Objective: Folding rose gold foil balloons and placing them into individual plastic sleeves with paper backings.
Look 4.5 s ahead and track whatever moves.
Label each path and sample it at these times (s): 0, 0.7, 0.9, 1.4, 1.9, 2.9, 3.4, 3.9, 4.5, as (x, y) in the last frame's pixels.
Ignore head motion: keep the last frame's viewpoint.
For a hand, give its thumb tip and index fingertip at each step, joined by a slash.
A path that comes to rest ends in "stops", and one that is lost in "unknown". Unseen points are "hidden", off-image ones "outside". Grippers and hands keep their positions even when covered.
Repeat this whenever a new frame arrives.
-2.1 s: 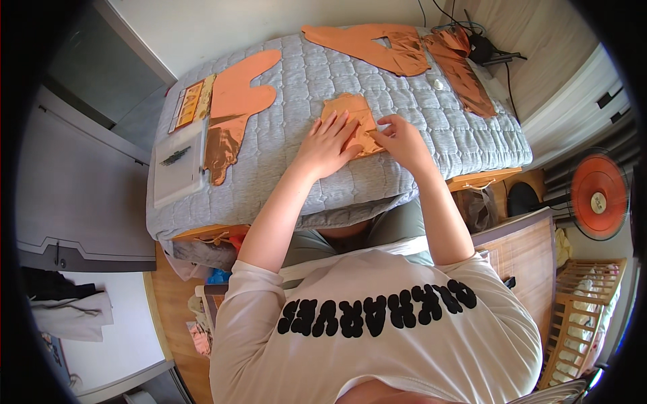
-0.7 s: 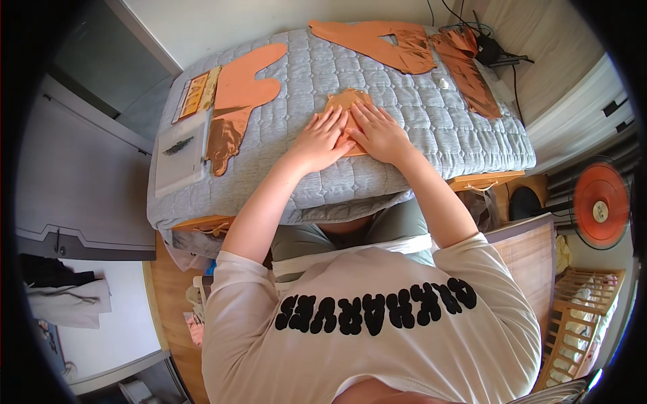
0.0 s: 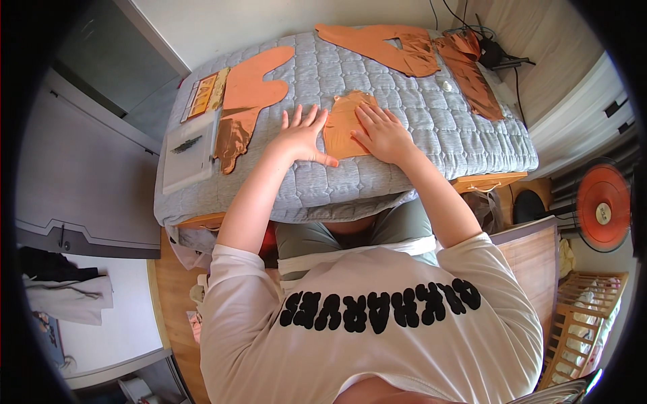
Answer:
folded rose gold foil balloon: (355, 121) (355, 119) (353, 121) (356, 141) (358, 152) (353, 152) stops
left hand: (334, 172)/(322, 110) (363, 150)/(354, 111) (363, 152)/(347, 109) (364, 174)/(342, 125) (349, 188)/(352, 159) (342, 131)/(355, 110) (347, 139)/(360, 118) stops

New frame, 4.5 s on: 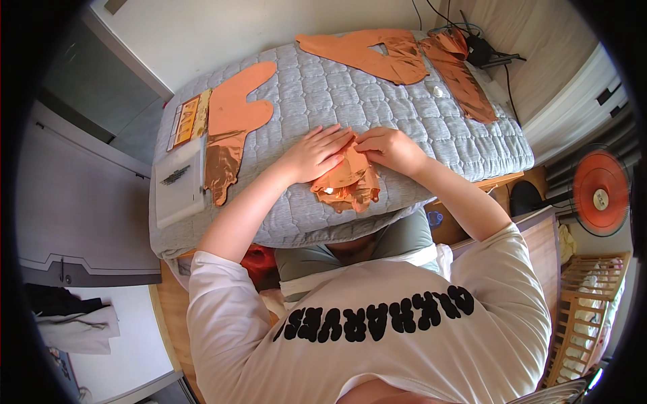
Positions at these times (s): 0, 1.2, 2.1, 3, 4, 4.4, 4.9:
left hand: (340, 159)/(350, 134) (356, 160)/(365, 135) (348, 176)/(365, 134) (344, 151)/(361, 136) (339, 165)/(343, 141) (338, 164)/(341, 140) (341, 162)/(332, 139)
right hand: (368, 156)/(358, 149) (372, 161)/(363, 154) (378, 180)/(371, 172) (358, 159)/(357, 152) (365, 156)/(366, 151) (365, 156)/(370, 148) (364, 171)/(359, 163)

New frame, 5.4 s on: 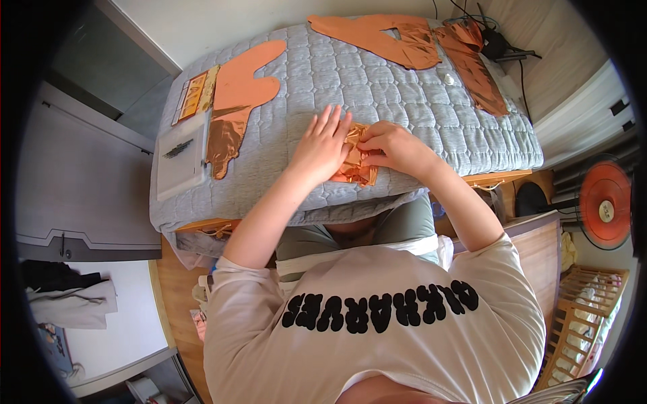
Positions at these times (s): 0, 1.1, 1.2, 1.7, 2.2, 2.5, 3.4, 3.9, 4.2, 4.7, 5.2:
folded rose gold foil balloon: (355, 157) (353, 160) (353, 160) (347, 153) (347, 154) (346, 153) (352, 149) (350, 152) (351, 165) (372, 125) (392, 120)
left hand: (346, 142)/(345, 116) (345, 148)/(362, 126) (342, 147)/(361, 125) (315, 170)/(335, 126) unknown
right hand: (370, 160)/(363, 148) (362, 154)/(360, 150) (360, 148)/(359, 144) (359, 142)/(353, 135) (359, 146)/(355, 140) (358, 144)/(355, 139) (369, 179)/(361, 157) (377, 189)/(364, 162) (374, 185)/(361, 171) (390, 129)/(399, 107) (407, 122)/(408, 107)

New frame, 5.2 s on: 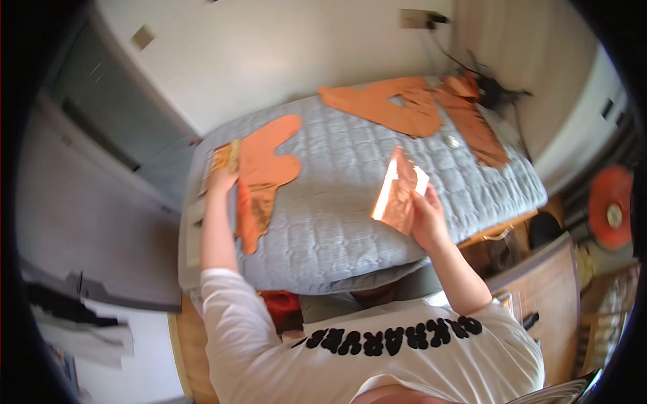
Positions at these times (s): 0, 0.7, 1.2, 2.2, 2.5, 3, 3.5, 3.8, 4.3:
folded rose gold foil balloon: (400, 192) (425, 114) (422, 131) (386, 192) (389, 198) (392, 202) stops
printed paper backing card: (221, 164) (254, 137) (377, 198) (387, 209) (388, 213) (384, 205) stops
left hand: (237, 173)/(227, 174) (216, 163)/(207, 151) (358, 226)/(347, 205) (375, 239)/(353, 205) (373, 236)/(352, 201) (389, 210)/(380, 180) (388, 227)/(388, 189) (382, 233)/(389, 195) (374, 237)/(385, 201)
right hand: (414, 193)/(413, 176) (439, 112)/(434, 109) (429, 125)/(427, 120) (393, 182)/(396, 164) (397, 191)/(401, 163) (398, 193)/(398, 162) (399, 217)/(393, 178) (414, 230)/(394, 179) (409, 227)/(393, 175)

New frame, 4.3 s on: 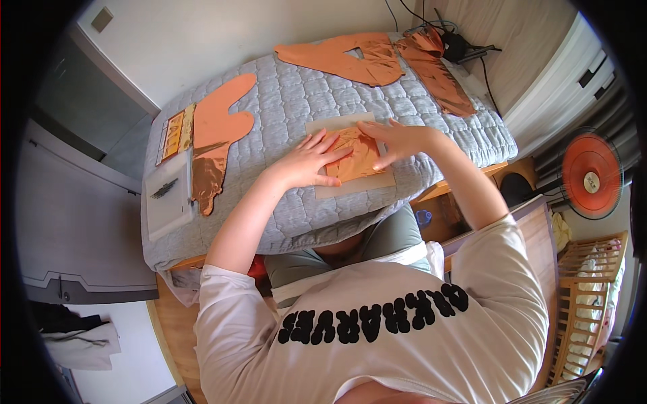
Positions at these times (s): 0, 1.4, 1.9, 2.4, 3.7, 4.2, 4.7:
clear plastic sleeve: (169, 195) (166, 196) (151, 185) (247, 184) (277, 185) (260, 193) (267, 190)
left hand: (337, 187)/(348, 150) (174, 213)/(161, 215) (153, 205)/(150, 201) (289, 194)/(270, 179) (313, 169)/(299, 149) (307, 186)/(295, 158) (319, 185)/(304, 155)
right hand: (373, 175)/(357, 125) (330, 178)/(334, 133) (334, 176)/(336, 132) (329, 178)/(335, 134) (327, 164)/(346, 124) stops

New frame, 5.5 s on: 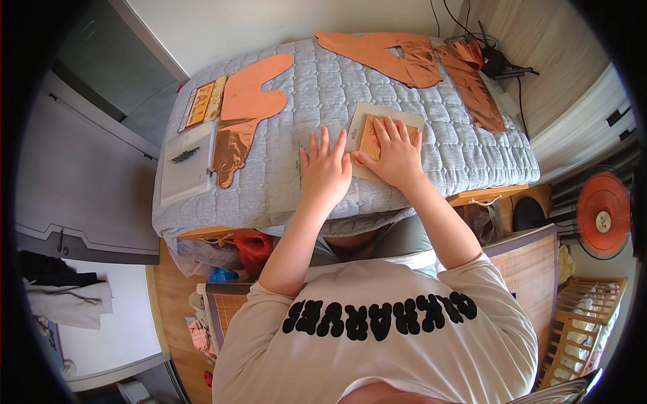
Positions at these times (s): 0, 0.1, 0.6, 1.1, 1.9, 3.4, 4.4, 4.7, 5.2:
folded rose gold foil balloon: (387, 141) (388, 143) (390, 153) (381, 153) (368, 151) (338, 158) (330, 162) (319, 162) (299, 168)
printed paper backing card: (382, 143) (383, 144) (386, 154) (379, 153) (367, 152) (339, 160) (327, 164) (315, 164) (297, 169)
clear plastic sleeve: (308, 169) (312, 168) (327, 163) (327, 164) (323, 163) (314, 161) (310, 166) (306, 165) (296, 169)
left hand: (346, 156)/(341, 131) (348, 154)/(343, 129) (363, 151)/(358, 126) (360, 149)/(353, 125) (347, 145)/(339, 128) (340, 166)/(325, 131) (333, 164)/(326, 131) (332, 163)/(325, 133) (330, 160)/(321, 132)
right hand: (357, 155)/(380, 120) (361, 156)/(380, 122) (378, 158)/(379, 132) (373, 157)/(372, 132) (364, 155)/(361, 131) (345, 149)/(344, 118) (351, 169)/(353, 149) (348, 171)/(348, 154) (333, 175)/(330, 169)

